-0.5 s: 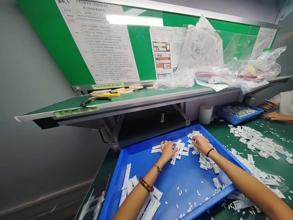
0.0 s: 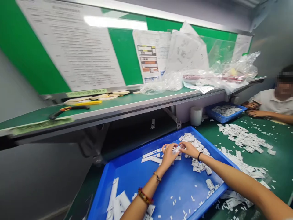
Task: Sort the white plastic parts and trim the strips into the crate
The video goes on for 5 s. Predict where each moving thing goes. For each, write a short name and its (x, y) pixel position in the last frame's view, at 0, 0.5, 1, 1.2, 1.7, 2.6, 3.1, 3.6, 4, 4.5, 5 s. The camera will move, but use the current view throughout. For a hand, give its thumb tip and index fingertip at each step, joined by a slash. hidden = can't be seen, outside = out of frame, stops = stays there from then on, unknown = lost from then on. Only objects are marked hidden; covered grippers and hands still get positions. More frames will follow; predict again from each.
white plastic strip with square holes: hidden hidden hidden hidden (176, 146) (177, 144) (177, 146) (176, 147) (175, 147) (174, 160) (173, 162)
left hand: (177, 152)/(177, 148) (173, 154)/(171, 151) (172, 154)/(172, 153) (173, 155)/(172, 154) (173, 149)/(174, 148) (175, 146)/(174, 149) (173, 146)/(173, 148) (169, 147)/(171, 145) (171, 149)/(171, 148) (171, 161)/(167, 161) (160, 145)/(160, 146)
right hand: (179, 150)/(177, 146) (185, 142)/(183, 141) (191, 135)/(189, 134) (191, 136)/(189, 135) (189, 140)/(189, 145) (181, 144)/(182, 143) (183, 147)/(184, 147) (183, 149)/(183, 148) (183, 147)/(183, 148) (181, 157)/(182, 158) (180, 159)/(180, 161)

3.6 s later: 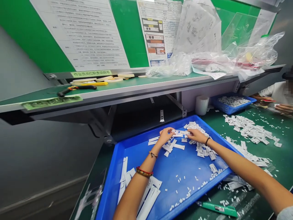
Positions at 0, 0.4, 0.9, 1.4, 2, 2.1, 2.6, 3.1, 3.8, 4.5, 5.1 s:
white plastic strip with square holes: (181, 133) (181, 133) (179, 144) (178, 147) stops
bunch of white plastic strips: hidden hidden hidden hidden hidden hidden (176, 133) (182, 131) (188, 128) (192, 128) (190, 128)
left hand: (174, 133)/(175, 131) (176, 135)/(176, 134) (176, 146)/(171, 145) (165, 131)/(165, 131) (169, 136)/(171, 134) (171, 138)/(174, 135) (171, 139)/(173, 139) (177, 136)/(178, 134) (185, 138)/(186, 137) (173, 141)/(172, 140) (177, 133)/(176, 134)
right hand: (187, 136)/(187, 135) (187, 134)/(188, 135) (185, 143)/(186, 144) (184, 144)/(184, 146) (184, 146)/(183, 147) (185, 144)/(184, 146) (188, 139)/(187, 141) (188, 129)/(187, 123) (190, 127)/(188, 124) (189, 128)/(191, 131) (186, 131)/(186, 128)

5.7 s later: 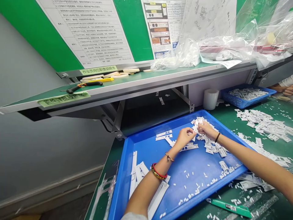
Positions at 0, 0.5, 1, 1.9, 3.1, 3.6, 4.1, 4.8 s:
bunch of white plastic strips: (198, 125) (201, 130) (201, 127) (196, 132) (194, 138) (194, 135) stops
wide white plastic strip: hidden hidden hidden hidden (193, 148) (184, 172) stops
left hand: (197, 133)/(194, 135) (188, 149)/(189, 144) (188, 144)/(189, 144) (185, 128)/(186, 129) (170, 130)/(170, 130) (164, 138)/(166, 136) (164, 139)/(165, 136) (180, 133)/(181, 131)
right hand: (196, 126)/(195, 125) (198, 121)/(197, 123) (198, 121)/(197, 123) (195, 127)/(199, 129) (190, 147)/(196, 145) (189, 140)/(197, 142) (190, 140)/(196, 141) (188, 137)/(194, 139)

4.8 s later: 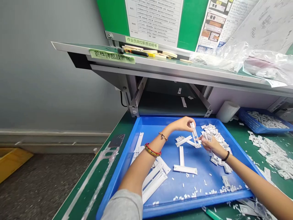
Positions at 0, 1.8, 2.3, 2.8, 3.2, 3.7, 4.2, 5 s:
flat white plastic strip: hidden hidden hidden hidden hidden (185, 143) (186, 136) (183, 129)
left hand: (193, 132)/(194, 130) (195, 137)/(197, 136) unknown
right hand: (201, 139)/(203, 143) (202, 142)/(205, 149) unknown

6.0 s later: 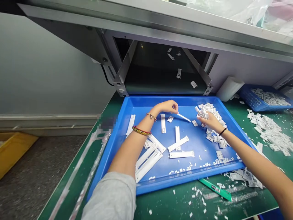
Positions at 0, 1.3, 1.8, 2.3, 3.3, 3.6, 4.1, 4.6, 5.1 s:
bunch of white plastic strips: (203, 113) outside (292, 183) (257, 144) hidden hidden hidden hidden hidden
short white plastic strip: (163, 123) (163, 123) (163, 123) (163, 123) (163, 123) (163, 123) (169, 121) (179, 129) (184, 125)
narrow white plastic strip: (184, 117) (187, 125) (187, 125) (187, 125) (187, 125) (185, 125) (187, 127) (185, 131) (187, 124)
left hand: (177, 114)/(176, 114) (167, 153)/(175, 146) (163, 158)/(169, 147) (159, 157)/(166, 146) (162, 160)/(168, 153) (164, 138)/(163, 133) (164, 127)/(165, 124) (177, 130)/(178, 126) (170, 130)/(174, 128)
right hand: (197, 118)/(200, 117) outside/(288, 185) (274, 177)/(275, 169) (257, 140)/(251, 141) (198, 122)/(195, 120) (188, 127)/(187, 124) (187, 126)/(189, 127) (181, 136)/(183, 131) (187, 130)/(187, 127)

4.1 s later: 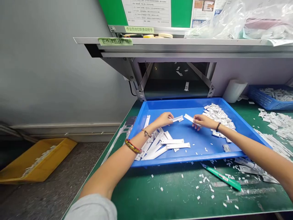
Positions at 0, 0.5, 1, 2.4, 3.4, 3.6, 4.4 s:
flat white plastic strip: (173, 141) (173, 141) (173, 141) (177, 138) (178, 123) (176, 118) (177, 115)
short white plastic strip: (177, 119) (186, 124) (191, 122) (210, 108) hidden hidden hidden
narrow white plastic strip: (191, 120) (189, 121) (192, 118) (212, 105) hidden hidden hidden
white plastic strip with dark holes: (186, 86) (186, 86) (186, 86) (186, 86) (186, 86) (193, 107) (179, 118)
left hand: (172, 123)/(174, 121) (183, 122)/(184, 120) (178, 126)/(181, 125) (173, 141)/(173, 139) (176, 123)/(177, 124) (176, 121)/(178, 121) (187, 121)/(187, 119)
right hand: (193, 121)/(194, 123) (188, 129)/(189, 126) (193, 126)/(193, 123) (207, 112)/(210, 110) (206, 113)/(207, 113) (199, 111)/(197, 110) (189, 130)/(188, 133)

